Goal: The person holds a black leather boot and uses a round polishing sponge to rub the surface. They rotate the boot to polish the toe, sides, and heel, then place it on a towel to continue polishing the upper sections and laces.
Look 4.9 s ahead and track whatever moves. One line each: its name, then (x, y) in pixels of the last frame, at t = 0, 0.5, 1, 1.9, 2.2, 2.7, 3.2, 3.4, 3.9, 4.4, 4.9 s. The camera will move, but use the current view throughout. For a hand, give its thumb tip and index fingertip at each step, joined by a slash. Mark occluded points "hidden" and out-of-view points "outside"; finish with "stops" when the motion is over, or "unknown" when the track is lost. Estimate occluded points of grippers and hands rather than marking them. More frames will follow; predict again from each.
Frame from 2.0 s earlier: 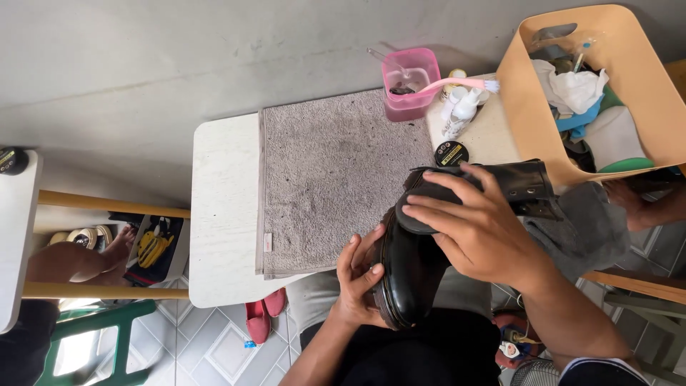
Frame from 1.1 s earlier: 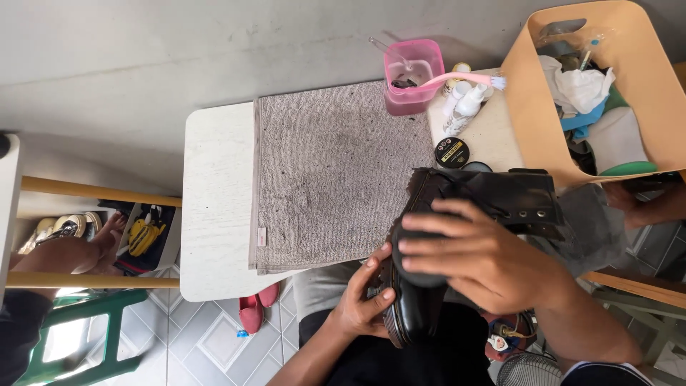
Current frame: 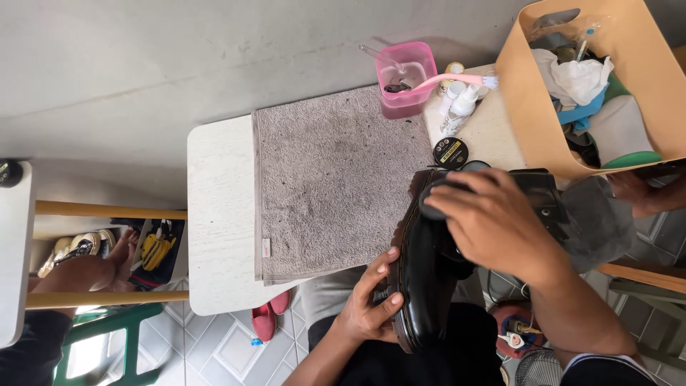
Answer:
black leather boot: (450, 238) (441, 231) (443, 209) (441, 200) (433, 200) (424, 200) (419, 189) (409, 186) (392, 180) (391, 175) (398, 168)
round black polishing sponge: (445, 200) (429, 220) (422, 243) (409, 258) (409, 264) (404, 236) (402, 233) (408, 232) (428, 221) (425, 211) (427, 202)
left hand: (412, 337)/(398, 296) (401, 331)/(390, 278) (400, 320)/(386, 262) (403, 317)/(367, 252) (398, 312)/(364, 243) (398, 290)/(344, 230) (402, 293)/(337, 228) (404, 286)/(334, 228) (399, 266)/(320, 220) (389, 250)/(315, 215) (391, 242)/(312, 215)
right hand: (450, 215)/(428, 203) (436, 229)/(410, 223) (446, 280)/(408, 260) (430, 296)/(387, 281) (432, 308)/(391, 299) (418, 258)/(382, 253) (413, 272)/(384, 252) (418, 266)/(390, 247) (415, 250)/(407, 231) (410, 236)/(404, 220) (415, 227)/(410, 207)

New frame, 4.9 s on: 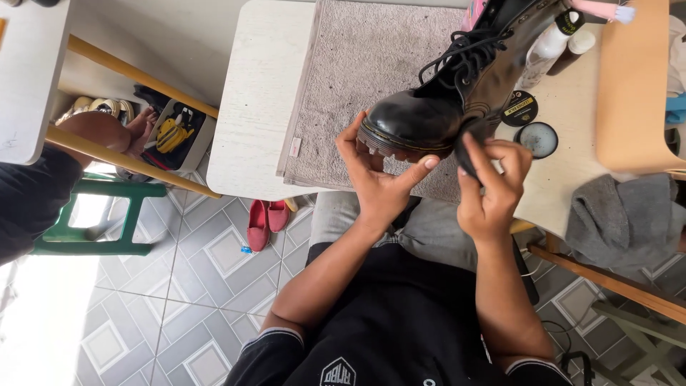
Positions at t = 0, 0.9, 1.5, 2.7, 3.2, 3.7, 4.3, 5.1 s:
black leather boot: (472, 86) (433, 87) (400, 101) (352, 100) (358, 92) (354, 96) (354, 95) (384, 95)
round black polishing sponge: (474, 147) (468, 128) (483, 138) (450, 148) (445, 151) (545, 145) (557, 144) (443, 115)
white spray bottle: (547, 48) (547, 48) (547, 48) (591, 66) (589, 72) stops
left hand: (434, 165)/(359, 116) (390, 151)/(329, 117) (334, 154)/(299, 124) (275, 154)/(269, 136) (285, 140)/(276, 140) (283, 147)/(269, 128) (285, 146)/(274, 129) (311, 140)/(307, 148)
right hand: (462, 161)/(465, 136) (471, 139)/(473, 111) (497, 141)/(501, 113) (561, 82)/(596, 68) (428, 175)/(440, 136) (553, 147)/(556, 133) (556, 142)/(557, 131) (432, 126)/(437, 101)

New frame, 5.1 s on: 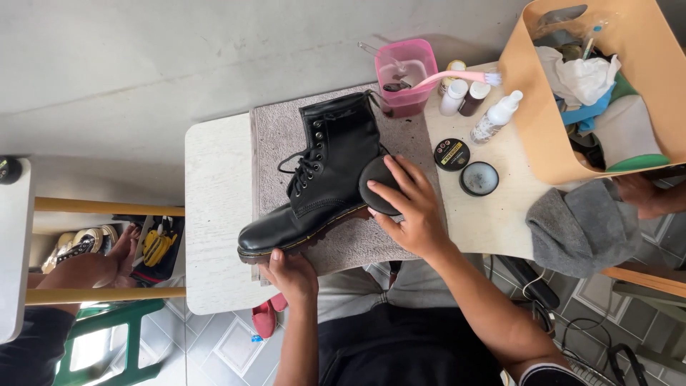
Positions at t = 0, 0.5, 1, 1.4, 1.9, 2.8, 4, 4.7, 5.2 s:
black leather boot: (327, 180) (331, 179) (333, 182) (340, 183) (343, 183) (343, 192) (336, 192) (338, 186) (334, 183)
round black polishing sponge: (384, 186) (370, 205) (389, 187) (350, 231) (356, 215) (399, 171) (361, 207) (387, 203) (388, 194)
left hand: (272, 242)/(269, 250) (277, 247)/(262, 240) (286, 256)/(259, 247) (289, 264)/(262, 257) (310, 260)/(276, 258) (305, 264)/(289, 259) (297, 268)/(279, 258) (285, 260)/(275, 240) (284, 256)/(271, 240)
right hand: (374, 203)/(370, 184) (366, 221)/(354, 205) (386, 200)/(374, 185) (348, 244)/(334, 231) (352, 233)/(339, 213) (397, 186)/(376, 171) (370, 226)/(344, 214) (398, 214)/(374, 205) (390, 217)/(374, 196)

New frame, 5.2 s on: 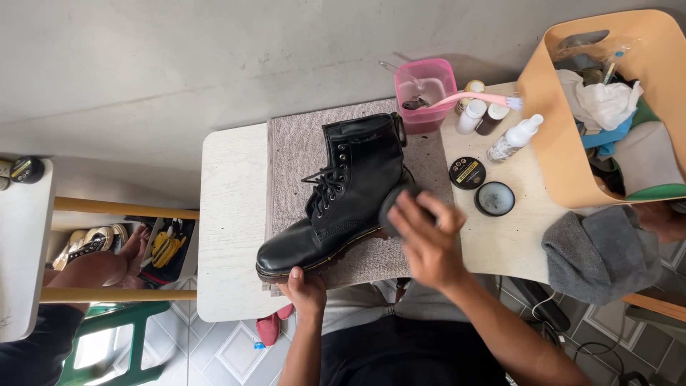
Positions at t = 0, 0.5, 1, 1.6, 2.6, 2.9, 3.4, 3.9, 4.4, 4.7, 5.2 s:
black leather boot: (348, 195) (346, 195) (349, 192) (349, 194) (346, 195) (349, 198) (361, 200) (375, 210) (376, 210) (375, 204) (348, 189)
round black polishing sponge: (404, 210) (422, 202) (404, 218) (416, 203) (424, 218) (506, 202) (523, 207) (388, 242) (396, 245) (375, 266) (426, 224)
left hand: (296, 267)/(284, 249) (290, 267)/(273, 254) (291, 263)/(274, 251) (295, 265)/(283, 248) (291, 266)/(281, 248) (294, 269)/(282, 248) (308, 272)/(301, 253) (347, 287)/(285, 247) (341, 294)/(285, 252) (333, 284)/(284, 250) (265, 241)/(268, 221)
right hand: (406, 233)/(391, 212) (422, 221)/(412, 199) (403, 235)/(391, 213) (409, 226)/(408, 201) (422, 242)/(412, 217) (512, 212)/(508, 189) (529, 217)/(531, 194) (393, 284)/(373, 248) (405, 267)/(383, 259) (386, 299)/(355, 285) (434, 242)/(419, 221)

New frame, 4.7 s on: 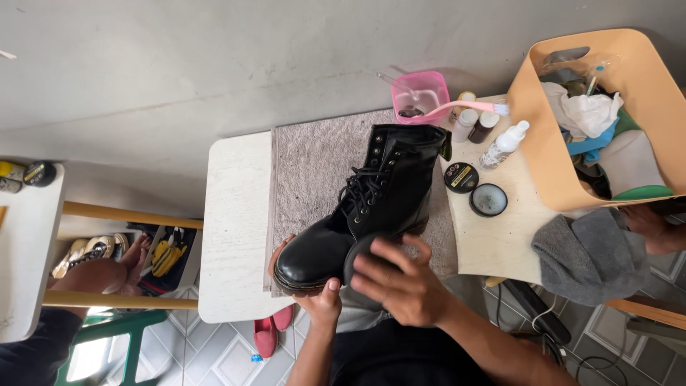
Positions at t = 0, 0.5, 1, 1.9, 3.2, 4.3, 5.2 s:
black leather boot: (373, 204) (348, 193) (341, 194) (314, 238) (312, 243) (314, 239) (305, 239)
round black polishing sponge: (372, 263) (422, 224) (490, 204) (346, 314) (350, 229) (357, 217) (347, 259)
left hand: (332, 279)/(285, 247) (266, 242)/(270, 223) (245, 167)/(273, 140) (243, 175)/(278, 142) (236, 180)/(276, 143) (232, 181)/(278, 143) (232, 181)/(286, 145)
right hand: (383, 294)/(353, 281) (430, 243)/(415, 221) (487, 224)/(478, 198) (363, 336)/(333, 330) (365, 243)/(341, 228) (369, 233)/(351, 211) (377, 279)/(346, 258)

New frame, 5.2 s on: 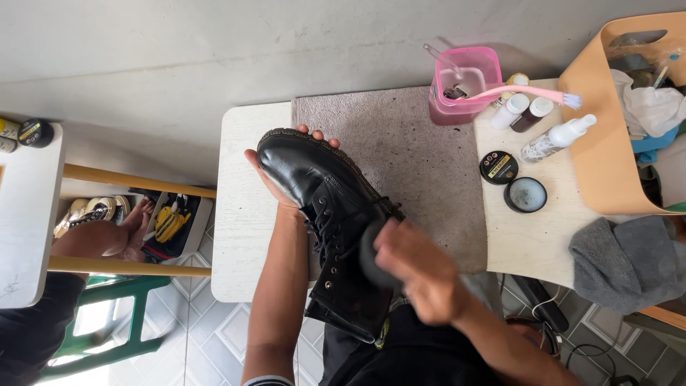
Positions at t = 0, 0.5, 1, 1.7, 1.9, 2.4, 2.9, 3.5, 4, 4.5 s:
black leather boot: (334, 227) (333, 240) (341, 244) (456, 272) (443, 230) (452, 198) (392, 168) (374, 172) (370, 171) (369, 169)
round black polishing sponge: (383, 253) (380, 300) (447, 227) (475, 210) (461, 229) (438, 231) (472, 246) (544, 210) (413, 262) (419, 222)
left hand: (258, 160)/(318, 122) (259, 161)/(326, 125) (258, 175)/(333, 138) (396, 215)/(434, 153) (400, 195)/(422, 125) (391, 139)/(362, 97) (288, 117)/(302, 109) (270, 141)/(313, 131) (268, 138)/(304, 131) (271, 139)/(303, 132)
right hand: (412, 275)/(385, 253) (405, 315)/(372, 309) (459, 236)/(452, 210) (498, 239)/(465, 213) (457, 258)/(425, 244) (435, 249)/(409, 235) (480, 261)/(468, 240) (552, 220)/(551, 199) (425, 274)/(402, 266) (415, 242)/(398, 219)

